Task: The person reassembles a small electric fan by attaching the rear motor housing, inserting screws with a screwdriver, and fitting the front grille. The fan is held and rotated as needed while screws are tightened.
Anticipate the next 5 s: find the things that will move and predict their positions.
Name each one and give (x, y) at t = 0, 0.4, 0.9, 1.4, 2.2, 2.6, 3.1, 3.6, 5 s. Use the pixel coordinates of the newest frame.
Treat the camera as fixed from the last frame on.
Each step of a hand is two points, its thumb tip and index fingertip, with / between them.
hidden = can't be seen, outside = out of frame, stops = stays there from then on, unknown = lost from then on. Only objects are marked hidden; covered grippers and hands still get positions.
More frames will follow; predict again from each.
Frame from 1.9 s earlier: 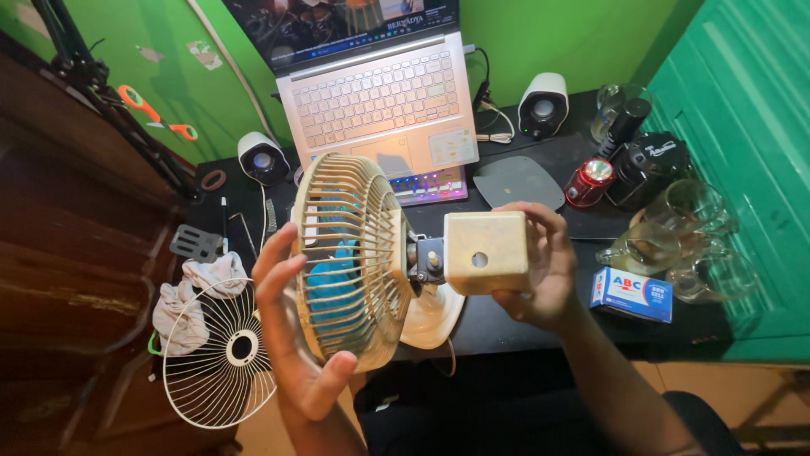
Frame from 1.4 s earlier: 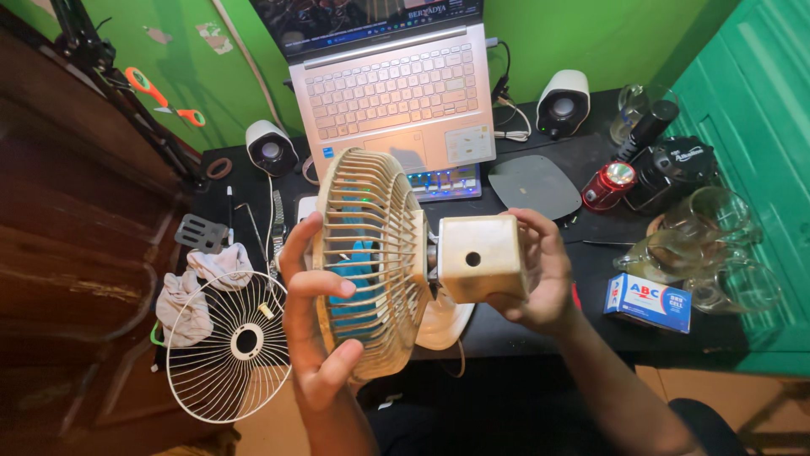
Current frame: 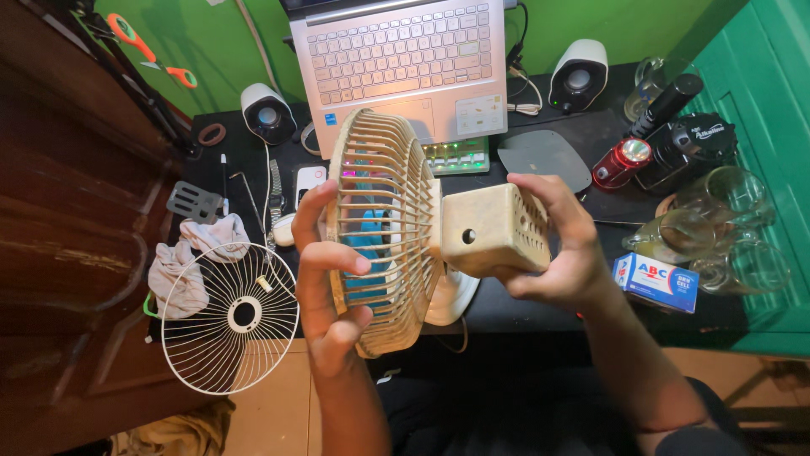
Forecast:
left hand: (362, 322)/(364, 274) (365, 321)/(367, 276) (367, 325)/(333, 230) (363, 283)/(358, 220) (357, 280)/(350, 228) (356, 282)/(350, 227) (354, 285)/(348, 227) (352, 283)/(345, 226) (537, 443)/(541, 393)
right hand: (501, 274)/(514, 180) (497, 276)/(513, 190) (506, 299)/(518, 192) (502, 287)/(510, 192) (479, 269)/(503, 189) (481, 266)/(509, 188) (481, 269)/(504, 189) (475, 266)/(499, 189) (551, 266)/(567, 156)

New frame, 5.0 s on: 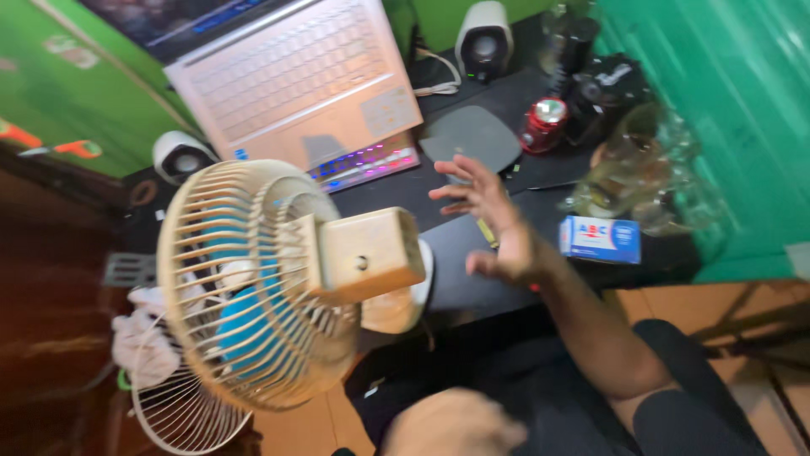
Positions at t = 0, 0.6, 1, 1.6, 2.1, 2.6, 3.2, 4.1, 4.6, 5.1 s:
small silver screw: hidden hidden hidden hidden hidden (514, 250) (519, 220) (521, 183) hidden hidden
left hand: outside/(470, 402) (527, 263)/(514, 251) (506, 244)/(493, 234) (504, 244)/(492, 239) (500, 245)/(491, 239) (502, 258)/(499, 238) (512, 225)/(510, 221) (483, 172)/(479, 165) (501, 190)/(496, 181) (521, 211)/(515, 198)
right hand: (465, 268)/(459, 152) (559, 190)/(553, 179) (523, 180)/(528, 179) (518, 176)/(523, 173) (524, 180)/(525, 178) (526, 253)/(518, 250) (526, 223)/(519, 218) (528, 186)/(529, 182) (533, 162)/(534, 157) (530, 169)/(530, 163)

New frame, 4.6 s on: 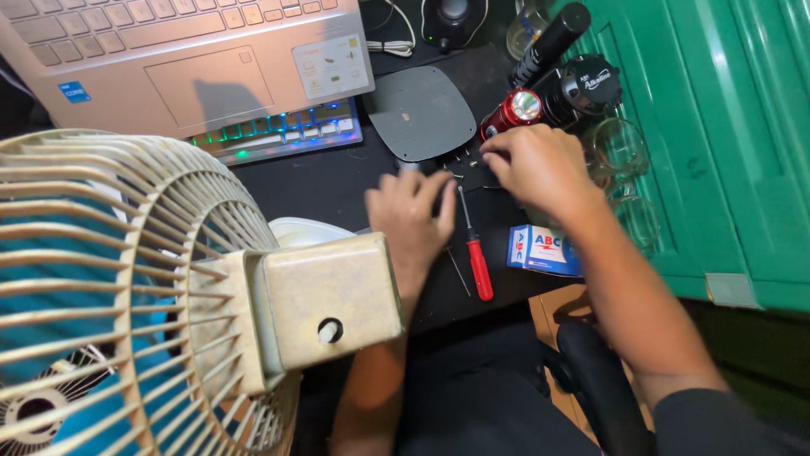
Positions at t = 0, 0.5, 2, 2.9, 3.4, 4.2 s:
small cream desk fan with blue blades: (146, 310) (146, 310) (146, 310) (146, 310) (147, 318) (91, 279)
cream rear motor housing: (333, 299) (333, 299) (333, 299) (333, 299) (330, 273) (281, 302)
small silver screw: hidden hidden (450, 164) (444, 166) (423, 281) (350, 323)
left hand: (450, 188)/(446, 176) (468, 212)/(463, 197) (453, 198)/(437, 163) (453, 223)/(442, 217) (356, 323)/(367, 225) (261, 361)/(305, 259)
right hand: (487, 158)/(486, 151) (478, 163)/(478, 155) (475, 172)/(463, 155) (450, 177)/(456, 171) (435, 289)/(425, 279) (369, 333)/(366, 315)

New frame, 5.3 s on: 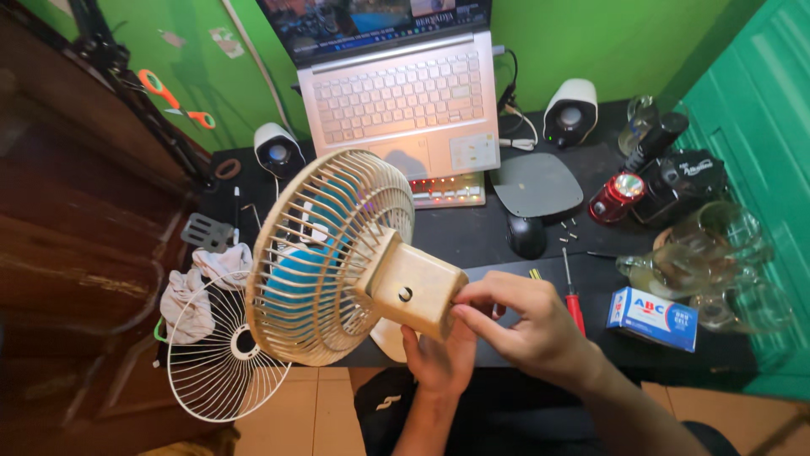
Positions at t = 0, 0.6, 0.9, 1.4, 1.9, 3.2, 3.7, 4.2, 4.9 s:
red-handled screwdriver: (572, 298) (572, 298) (572, 298) (581, 277) (580, 278) (536, 330) (538, 331) stops
left hand: (398, 328)/(438, 279) (401, 326)/(439, 277) (403, 330)/(441, 274) (452, 362)/(474, 281) (433, 362)/(473, 276) (395, 335)/(442, 266) stops
right hand: (463, 314)/(461, 302) (459, 305)/(463, 294) (491, 298)/(493, 292) (570, 307)/(579, 297) (594, 303)/(596, 296) (554, 341)/(550, 325) (554, 340)/(549, 323) (550, 345)/(568, 326) (553, 364)/(575, 328)

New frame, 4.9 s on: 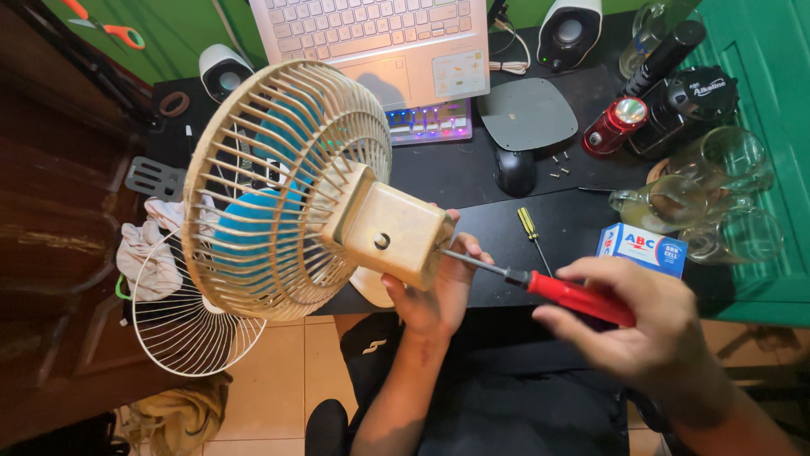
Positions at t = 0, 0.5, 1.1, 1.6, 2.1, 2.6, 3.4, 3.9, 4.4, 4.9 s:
small cream desk fan with blue blades: (289, 191) (289, 191) (287, 192) (285, 195) (279, 194) (279, 194) (296, 189) (249, 207) (253, 208) (252, 201)
cream rear motor housing: (397, 234) (397, 234) (397, 234) (399, 235) (390, 237) (391, 234) (389, 235) (369, 239) stops
red-handled screwdriver: (538, 284) (542, 284) (543, 282) (546, 286) (534, 288) (537, 290) (436, 277) (436, 264) (438, 255) (457, 266)
left hand: (380, 284)/(431, 207) (383, 284)/(433, 207) (378, 282)/(434, 207) (378, 281)/(433, 205) (351, 273)/(404, 208) (345, 261)/(404, 206) (354, 252)/(411, 209) (327, 308)/(155, 291) (368, 264)/(178, 222) (401, 264)/(305, 195)
right hand: (549, 313)/(576, 274) (556, 317)/(597, 276) (576, 324)/(623, 281) (583, 310)/(613, 285) (564, 321)/(602, 288) (567, 320)/(598, 293) (383, 288)/(417, 203) (382, 274)/(411, 209) (384, 284)/(435, 174) (411, 295)/(437, 191)

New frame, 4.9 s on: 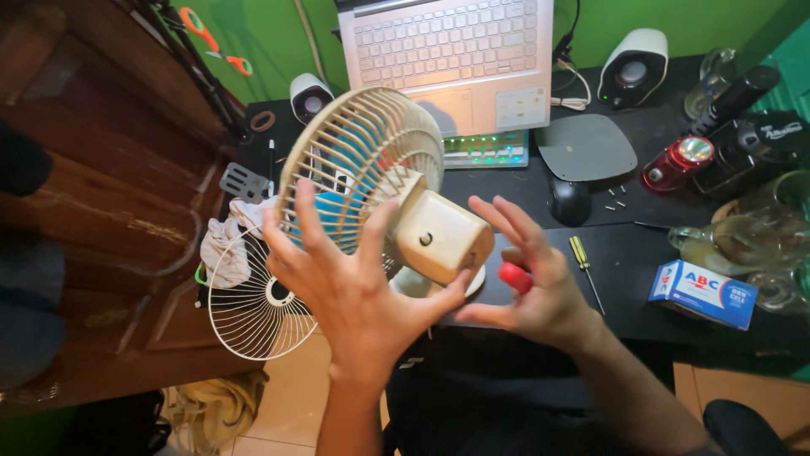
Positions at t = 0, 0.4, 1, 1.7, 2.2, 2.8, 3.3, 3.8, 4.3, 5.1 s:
small cream desk fan with blue blades: (362, 190) (359, 185) (359, 179) (362, 179) (361, 180) (356, 182) (354, 182) (353, 189) (348, 200) (344, 210)
cream rear motor housing: (443, 237) (439, 230) (441, 229) (448, 234) (445, 234) (444, 233) (442, 232) (441, 236) (432, 244) (430, 247)
red-handled screwdriver: (514, 276) (518, 269) (611, 284) (589, 280) (583, 275) (579, 281) (581, 274) (578, 277) (567, 281) (560, 274)
small silver screw: hidden hidden hidden (481, 254) (479, 251) (477, 248) (476, 245) (474, 247) (467, 250) (466, 248)
left hand: (462, 270)/(389, 198) (471, 263)/(392, 197) (460, 261)/(388, 201) (470, 265)/(391, 206) (472, 265)/(393, 205) (471, 264)/(394, 203) (466, 263)/(390, 203) (464, 268)/(387, 205) (460, 274)/(382, 211) (455, 278)/(375, 216)
right hand: (465, 303)/(500, 208) (477, 277)/(482, 226) (692, 287)/(608, 262) (658, 297)/(612, 266) (613, 281)/(635, 265) (612, 311)/(657, 277) (611, 309)/(643, 275) (625, 304)/(658, 274) (610, 311)/(637, 279) (601, 300)/(631, 274)

